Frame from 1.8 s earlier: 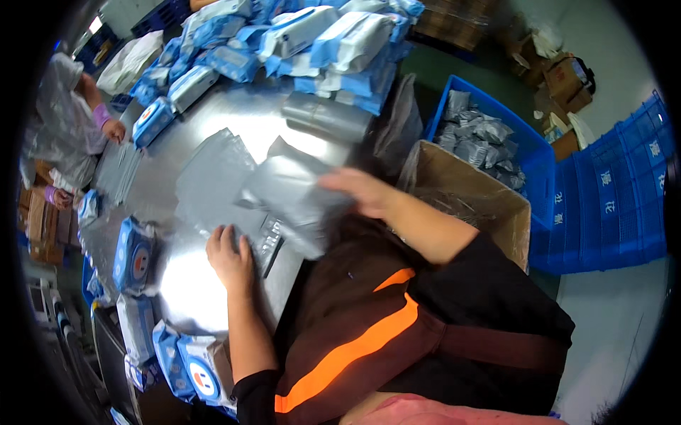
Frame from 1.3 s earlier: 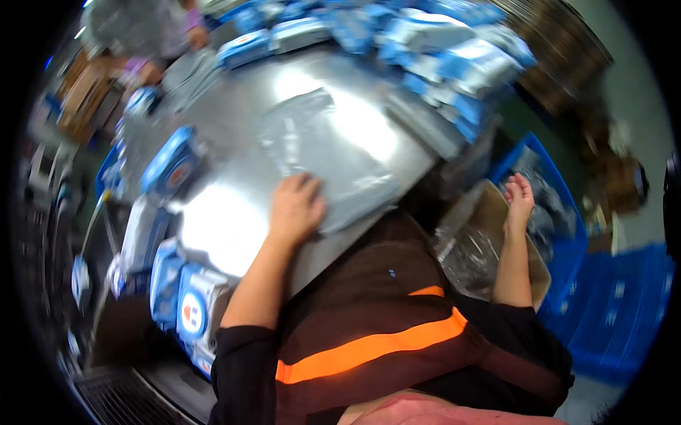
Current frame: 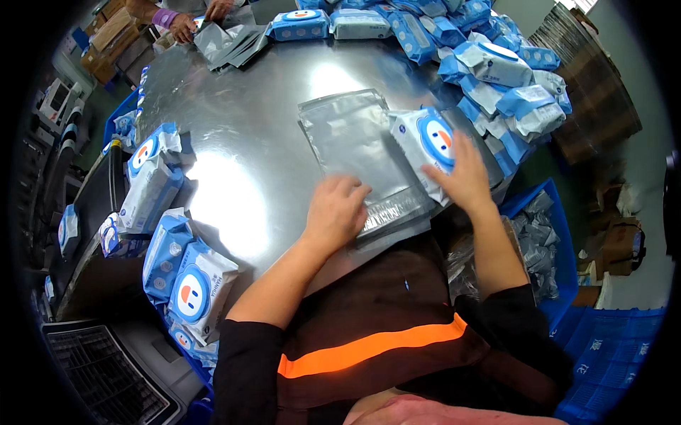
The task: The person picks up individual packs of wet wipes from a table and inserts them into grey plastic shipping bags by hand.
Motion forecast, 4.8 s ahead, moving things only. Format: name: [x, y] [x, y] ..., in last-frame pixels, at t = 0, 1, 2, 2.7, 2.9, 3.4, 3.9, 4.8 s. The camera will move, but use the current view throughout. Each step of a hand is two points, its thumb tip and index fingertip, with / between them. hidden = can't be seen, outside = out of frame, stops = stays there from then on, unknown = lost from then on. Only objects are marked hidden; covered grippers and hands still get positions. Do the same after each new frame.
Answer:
blue and white wet wipes pack: [428, 149] [402, 198] [388, 196] [362, 158] hidden hidden hidden hidden
grey plastic shipping bag: [360, 157] [365, 133] [357, 129] [323, 130] [328, 129] [347, 154] [312, 170] [343, 179]
left hand: [359, 205]/[363, 186] [354, 179]/[353, 173] [348, 181]/[339, 181] [343, 192]/[336, 178] [345, 190]/[332, 172] [333, 197]/[333, 210] [335, 193]/[339, 214] [308, 215]/[314, 193]
right hand: [428, 165]/[459, 132] [417, 239]/[418, 196] [388, 221]/[403, 178] [381, 154]/[376, 107] [366, 130]/[365, 110] [400, 180]/[406, 176] [355, 216]/[363, 212] [401, 198]/[386, 194]

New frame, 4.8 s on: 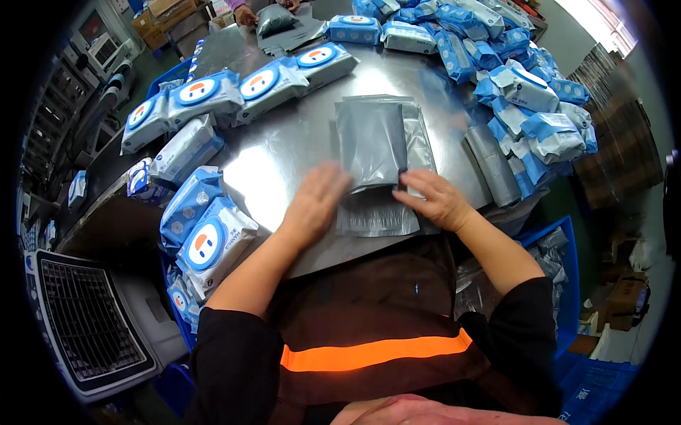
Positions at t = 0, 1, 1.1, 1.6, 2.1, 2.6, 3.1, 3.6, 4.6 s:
grey plastic shipping bag: [372, 151] [405, 186] [466, 216] hidden hidden hidden hidden hidden hidden
blue and white wet wipes pack: [270, 87] [270, 87] [270, 87] [270, 87] [270, 87] [375, 80] [470, 190] [437, 212] [410, 190]
grey plastic shipping bag: hidden hidden [398, 176] [398, 176] [398, 176] [398, 176] [397, 165] [398, 140] [378, 131]
left hand: [332, 197]/[342, 177] [345, 175]/[346, 159] [349, 171]/[350, 154] [370, 187]/[375, 167] [394, 187]/[395, 167] [393, 184]/[394, 164] [389, 212]/[391, 201] [395, 177]/[394, 174] [381, 192]/[377, 184]
right hand: [420, 197]/[406, 191] [444, 190]/[427, 185] [501, 227]/[484, 217] [532, 262]/[536, 257] [322, 97]/[323, 56] [400, 116]/[415, 78] [469, 214]/[475, 174] [425, 240]/[437, 201] [420, 223]/[427, 161]

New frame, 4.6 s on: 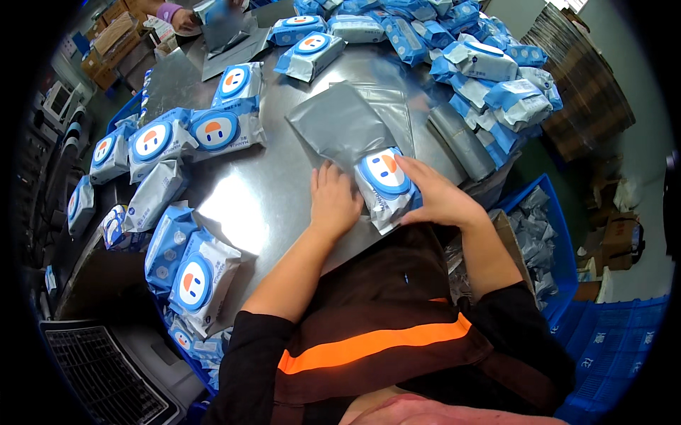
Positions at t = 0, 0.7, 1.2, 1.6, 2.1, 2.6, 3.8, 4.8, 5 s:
grey plastic shipping bag: [343, 130] [355, 143] [354, 147] [358, 156] [361, 147] [354, 153] hidden hidden hidden
blue and white wet wipes pack: [226, 131] [226, 131] [226, 131] [226, 131] [226, 131] [226, 131] [226, 131] [431, 155] [445, 169]
grey plastic shipping bag: hidden hidden hidden hidden hidden [366, 145] [366, 145] [366, 145] [380, 142]
left hand: [356, 190]/[350, 183] [352, 191]/[337, 198] [340, 192]/[335, 197] [343, 205]/[337, 204] [334, 204]/[357, 188] [330, 176]/[321, 170] [381, 194]/[380, 172] [374, 193]/[373, 179] [371, 189]/[369, 184]
right hand: [401, 214]/[397, 152] [395, 168]/[397, 145] [346, 218]/[351, 209] [495, 281]/[497, 281] [418, 182]/[409, 169] [383, 161]/[389, 161] [398, 168]/[396, 148] [440, 178]/[459, 146] [460, 191]/[454, 157]

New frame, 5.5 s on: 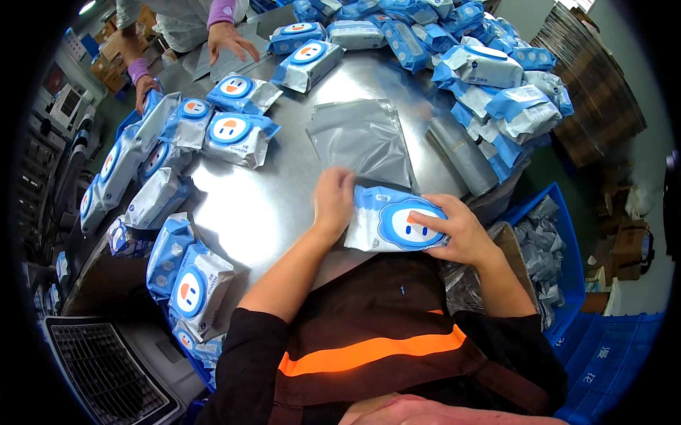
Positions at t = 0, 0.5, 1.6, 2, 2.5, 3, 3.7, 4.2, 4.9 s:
blue and white wet wipes pack: [397, 221] [406, 212] [403, 196] [369, 184] hidden hidden hidden hidden hidden
grey plastic shipping bag: [362, 147] [351, 139] [341, 159] [312, 161] [333, 162] [337, 172] [330, 181] [349, 170] [362, 157]
left hand: [351, 177]/[349, 175] [372, 195]/[372, 186] [360, 203]/[355, 205] [359, 210]/[352, 211] [363, 223]/[355, 226] [346, 214]/[341, 227] [338, 215]/[339, 226] [324, 211]/[325, 194] [325, 176]/[328, 156]
right hand: [427, 245]/[417, 212] [407, 236]/[420, 196] [401, 195]/[418, 169] [387, 197]/[375, 146] [403, 164]/[396, 141] [409, 209]/[419, 202] [354, 233]/[354, 225] [501, 298]/[504, 295] [395, 161]/[391, 169]

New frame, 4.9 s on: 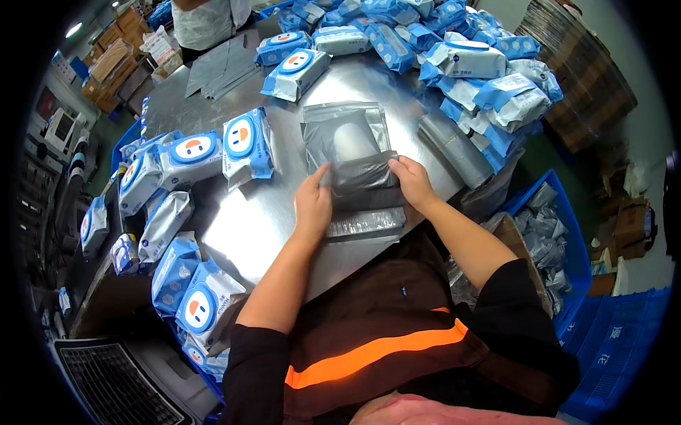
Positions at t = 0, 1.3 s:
left hand: [320, 184]/[322, 163] [355, 223]/[361, 189]
right hand: [389, 163]/[385, 170] [495, 210]/[492, 201]

